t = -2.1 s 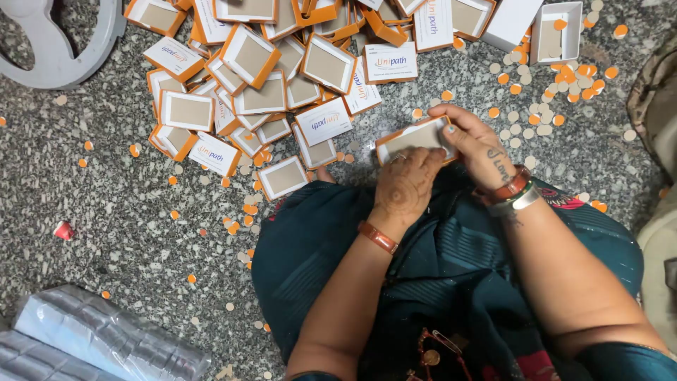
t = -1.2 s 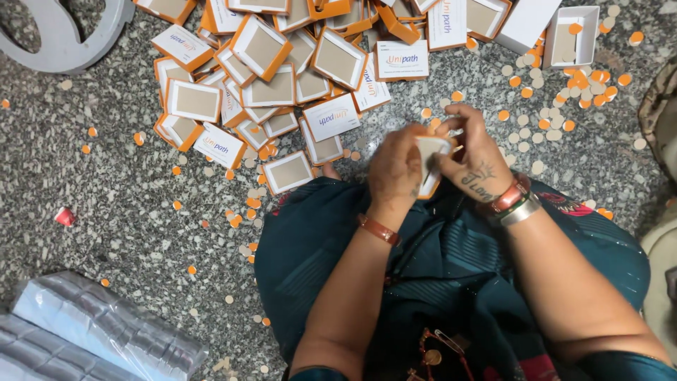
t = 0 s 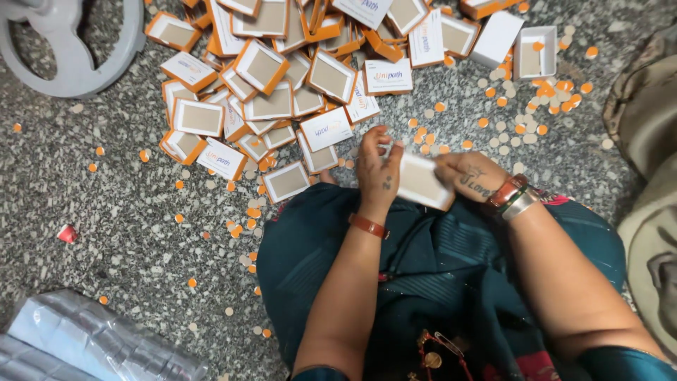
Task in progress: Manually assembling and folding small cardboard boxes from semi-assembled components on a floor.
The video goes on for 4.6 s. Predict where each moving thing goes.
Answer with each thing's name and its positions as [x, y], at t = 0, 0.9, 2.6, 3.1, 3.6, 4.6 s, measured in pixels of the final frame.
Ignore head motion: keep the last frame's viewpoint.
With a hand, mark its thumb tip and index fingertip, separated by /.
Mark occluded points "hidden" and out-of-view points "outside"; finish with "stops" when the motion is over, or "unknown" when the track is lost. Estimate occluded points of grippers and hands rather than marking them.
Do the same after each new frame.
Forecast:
white tray with orange dot: [535, 53] [535, 53] [535, 53] [535, 53] [535, 53] [590, 31]
left hand: [399, 145]/[385, 129] [455, 175]/[458, 135] unknown
right hand: [438, 169]/[432, 174] [409, 193]/[398, 171] outside/[602, 269] [517, 354]/[540, 306] [517, 379]/[518, 284] [546, 70]/[584, 46]

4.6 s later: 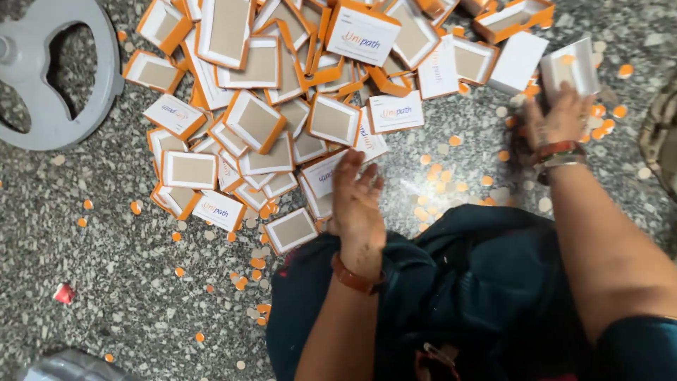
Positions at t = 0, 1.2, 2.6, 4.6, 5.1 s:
white tray with orange dot: [569, 70] [424, 91] stops
left hand: [357, 172]/[347, 151] [362, 184]/[363, 171] [367, 196]/[369, 190] [340, 181]/[336, 173] [343, 177]/[339, 168]
right hand: [530, 105]/[564, 82] [416, 203]/[413, 184] [549, 276]/[550, 266] unknown

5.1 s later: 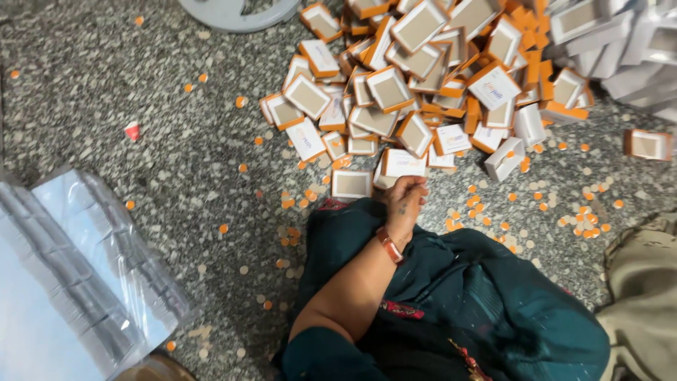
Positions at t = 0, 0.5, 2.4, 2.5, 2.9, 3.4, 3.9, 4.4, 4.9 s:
clear plastic bag of white trays: [616, 48] [616, 48] [616, 48] [612, 51] outside [651, 216] stops
orange Unipath box lid: [414, 134] [414, 134] [414, 134] [414, 134] [414, 134] [414, 134] [405, 167] [464, 247] [496, 236]
white box tray: hidden hidden hidden hidden hidden [573, 256] [568, 269] [570, 276] [498, 262]
left hand: [424, 190]/[425, 182] [391, 184]/[374, 177] [454, 263]/[471, 245] [454, 258]/[474, 240] [420, 262]/[452, 244] [445, 287]/[455, 263] [410, 196]/[413, 180] [463, 209]/[478, 199] [515, 242]/[490, 202]

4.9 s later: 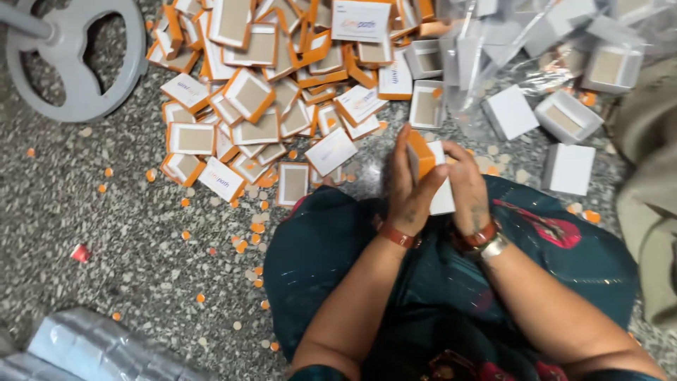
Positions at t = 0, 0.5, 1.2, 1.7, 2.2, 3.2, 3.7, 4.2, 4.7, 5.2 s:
orange Unipath box lid: [420, 159] [418, 185] [422, 187] [419, 167] hidden hidden hidden hidden hidden hidden
white box tray: [439, 180] [435, 186] [434, 182] [431, 167] hidden hidden hidden hidden hidden hidden
orange Unipath box lid: [331, 151] [331, 151] [331, 151] [331, 151] [361, 135] [401, 135] [414, 129] [494, 146] [626, 174] [626, 174]
white box tray: [511, 112] [511, 112] [511, 112] [511, 112] [511, 112] [418, 124] [428, 129] [636, 222] [619, 171] [619, 171]
orange Unipath box lid: [360, 103] [360, 103] [360, 103] [360, 103] [360, 103] [360, 103] [360, 103] [377, 108] [395, 91] [443, 111]
white box tray: [568, 116] [568, 116] [568, 116] [568, 116] [568, 116] [568, 116] [568, 116] [568, 116] [574, 114] [466, 136]
left hand: [427, 163]/[401, 127] [419, 162]/[422, 140] [431, 170]/[430, 142] [408, 161]/[410, 137] [383, 158]/[350, 120] [402, 116]/[411, 93] [413, 125]/[421, 97] [389, 126]/[365, 99] [399, 117]/[373, 94] [442, 118]/[462, 110]
right hand: [446, 166]/[437, 148] [443, 192]/[438, 146] [452, 179]/[458, 133] [416, 195]/[436, 137] unknown

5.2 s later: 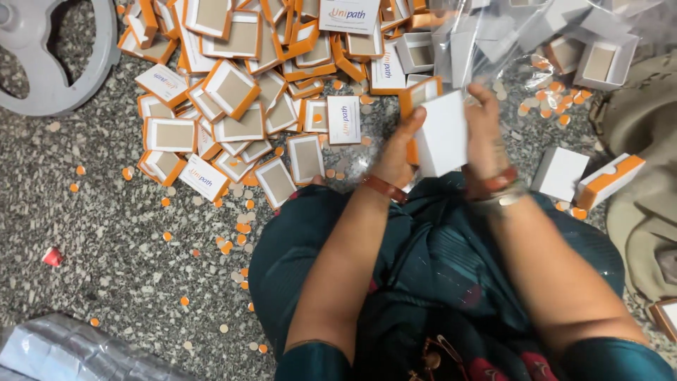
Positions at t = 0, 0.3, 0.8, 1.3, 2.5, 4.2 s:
orange Unipath box lid: [613, 182] [613, 182] [613, 182] hidden [570, 140] [173, 312]
white box tray: [605, 176] [605, 176] [605, 176] hidden [556, 139] hidden
orange Unipath box lid: [418, 106] [413, 117] [435, 125] hidden hidden hidden
white box tray: [442, 133] [430, 132] [453, 121] [618, 187] [548, 170] [193, 334]
left hand: [419, 115]/[437, 107] [413, 108]/[411, 87] [435, 125]/[444, 98] [419, 155]/[417, 127] [413, 159]/[412, 138] [203, 281]/[190, 277]
right hand: [472, 105]/[469, 86] [432, 131]/[444, 89] [448, 134]/[465, 85] [592, 194]/[611, 158] [537, 178]/[580, 142] unknown

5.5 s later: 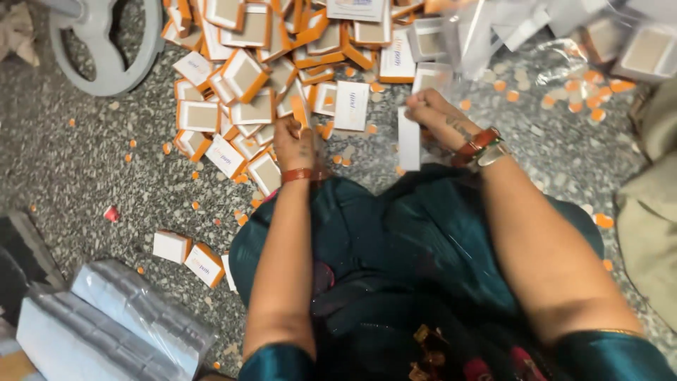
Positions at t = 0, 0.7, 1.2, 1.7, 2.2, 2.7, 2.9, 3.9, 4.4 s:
white box tray: [408, 138] [390, 101] [382, 138] [388, 143] [390, 135] [371, 133] [389, 110] [166, 285] [166, 285]
orange box lid: [299, 111] [379, 129] [377, 146] [382, 150] [387, 148] [365, 149] [388, 117] [163, 280] [163, 280]
orange box lid: [266, 173] [266, 173] [266, 173] [266, 173] [266, 173] [266, 173] [266, 173] [291, 151] [335, 115]
left hand: [309, 132]/[302, 122] [385, 139]/[357, 99] [356, 126]/[366, 105] [352, 126]/[370, 107] [350, 138]/[375, 106] [326, 128]/[327, 105] [322, 133]/[325, 116] [331, 135]/[329, 137] [389, 148]/[370, 129]
right hand: [409, 114]/[409, 110] [392, 111]/[399, 82] [375, 128]/[374, 107] [379, 126]/[373, 110] [378, 143]/[382, 93] [375, 131]/[370, 116] [389, 119]/[392, 104] [415, 117]/[414, 98] [510, 69]/[527, 34]

